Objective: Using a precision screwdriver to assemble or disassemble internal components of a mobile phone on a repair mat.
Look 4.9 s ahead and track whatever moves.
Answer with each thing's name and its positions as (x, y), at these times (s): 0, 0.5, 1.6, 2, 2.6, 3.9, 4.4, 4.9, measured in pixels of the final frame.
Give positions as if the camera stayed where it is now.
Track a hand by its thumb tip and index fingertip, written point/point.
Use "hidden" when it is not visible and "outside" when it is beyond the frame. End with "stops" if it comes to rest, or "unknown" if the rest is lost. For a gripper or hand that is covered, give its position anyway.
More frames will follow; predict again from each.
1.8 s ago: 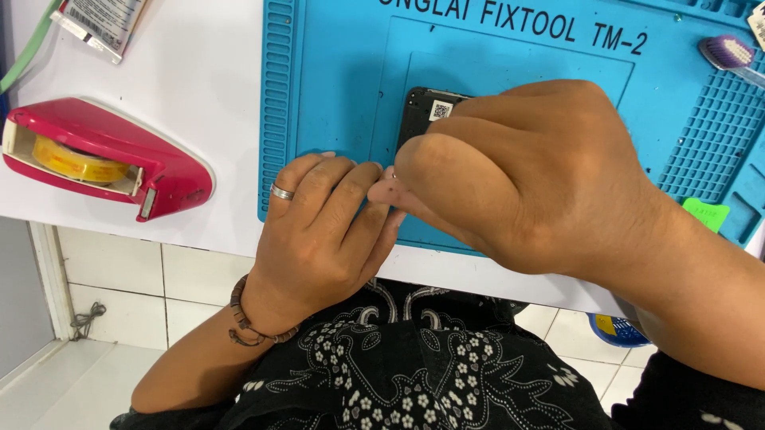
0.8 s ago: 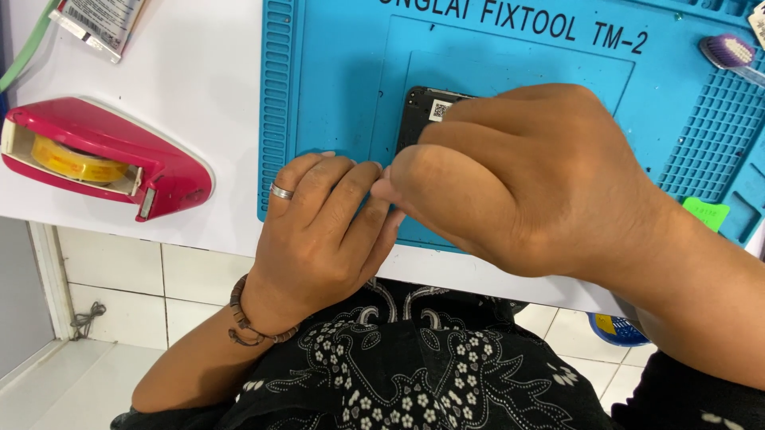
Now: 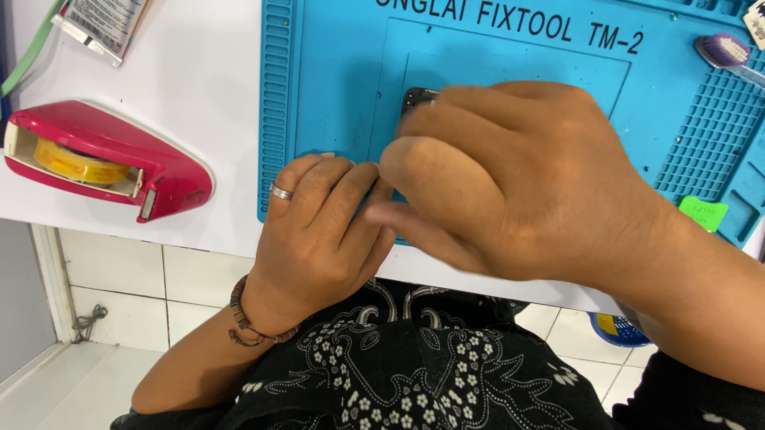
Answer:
right hand: (375, 196)/(425, 179) (369, 181)/(424, 181) (385, 172)/(423, 187) (423, 145)/(416, 182) (414, 149)/(414, 182) (367, 180)/(440, 183) (377, 165)/(445, 189) (408, 147)/(439, 186)

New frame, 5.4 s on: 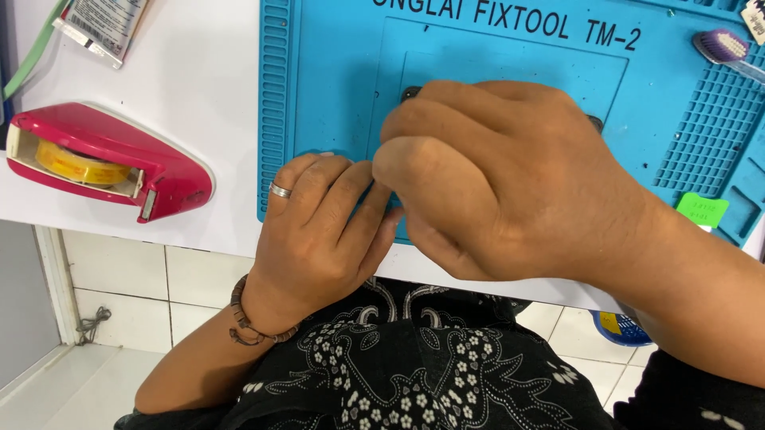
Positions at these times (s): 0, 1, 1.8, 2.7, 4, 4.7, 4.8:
right hand: (434, 154)/(415, 172) (413, 161)/(393, 174) (388, 193)/(414, 177) (429, 145)/(417, 189) (383, 157)/(440, 182) (371, 180)/(432, 178) (382, 183)/(426, 168)

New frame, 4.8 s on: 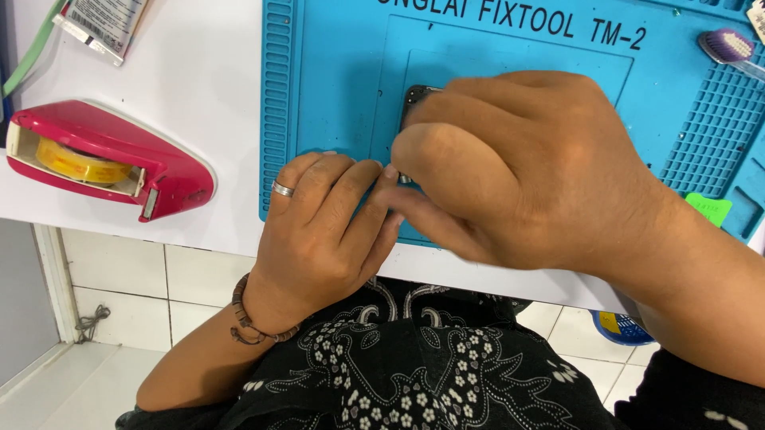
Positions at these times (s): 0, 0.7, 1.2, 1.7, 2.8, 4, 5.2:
silver precision screwdriver: (404, 178) hidden hidden hidden hidden (600, 99) (543, 177)
left hand: (398, 204)/(389, 177) (401, 206)/(388, 180) (402, 206)/(387, 180) (401, 207)/(388, 180) (400, 206)/(385, 182) (375, 207)/(365, 184) (410, 198)/(404, 201)
right hand: (384, 182)/(429, 166) (402, 151)/(436, 169) (424, 147)/(435, 172) (387, 152)/(447, 159) (389, 161)/(425, 172) (563, 100)/(666, 82) (521, 184)/(600, 166)

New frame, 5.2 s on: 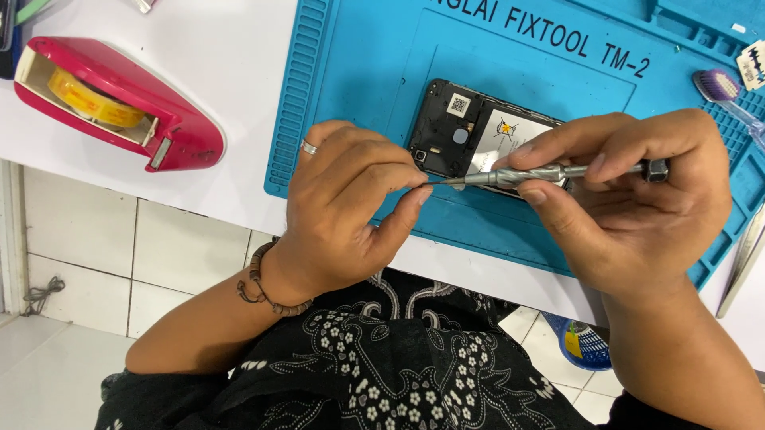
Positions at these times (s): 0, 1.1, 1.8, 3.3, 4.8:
silver precision screwdriver: (552, 174) (598, 179) (560, 179) (507, 171) (458, 156)
left hand: (425, 181)/(418, 184) (430, 179)/(425, 190) (433, 186)/(426, 196) (413, 196)/(400, 179) (428, 197)/(414, 170)
right hand: (530, 181)/(608, 168) (564, 186)/(649, 173) (536, 186)/(614, 167) (481, 166)/(531, 160) (448, 144)/(464, 138)

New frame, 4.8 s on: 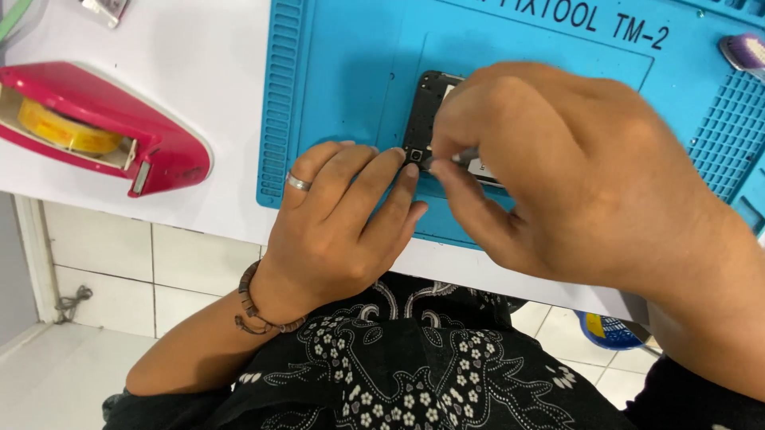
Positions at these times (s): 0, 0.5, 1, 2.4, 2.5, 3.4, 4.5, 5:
silver precision screwdriver: (454, 159) (455, 168) (426, 171) (424, 170) hidden hidden hidden hidden
left hand: (426, 202)/(410, 172) (426, 198)/(410, 173) (429, 200)/(411, 174) (427, 198)/(413, 178) (427, 201)/(411, 179) (430, 192)/(411, 180) (425, 198)/(410, 180) (418, 186)/(412, 179)
right hand: (444, 146)/(460, 139) (442, 143)/(459, 156) (443, 148)/(459, 157) (439, 145)/(444, 154) (428, 142)/(448, 158) (405, 170)/(460, 170) (401, 169)/(467, 161) (400, 178)/(469, 174)

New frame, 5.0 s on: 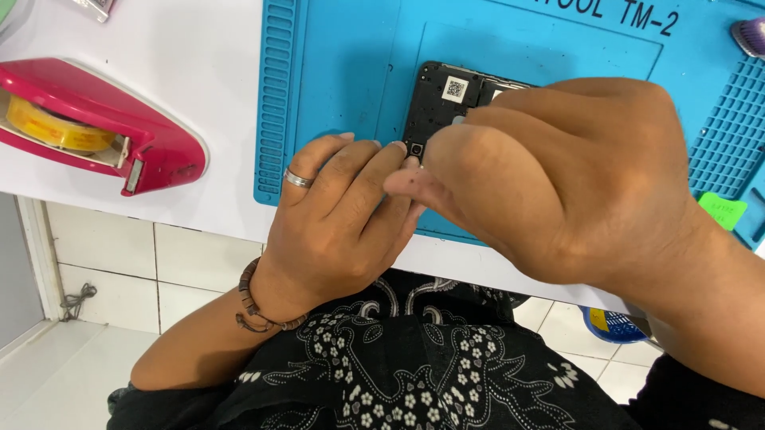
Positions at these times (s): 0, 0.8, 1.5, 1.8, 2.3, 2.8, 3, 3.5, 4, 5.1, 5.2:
right hand: (397, 174)/(469, 168) (424, 141)/(466, 178) (400, 198)/(477, 171) (409, 153)/(485, 188) (401, 164)/(481, 181) (410, 159)/(481, 175) (418, 186)/(462, 158) (412, 181)/(463, 167) (406, 189)/(458, 163) (463, 150)/(455, 176) (467, 145)/(455, 175)

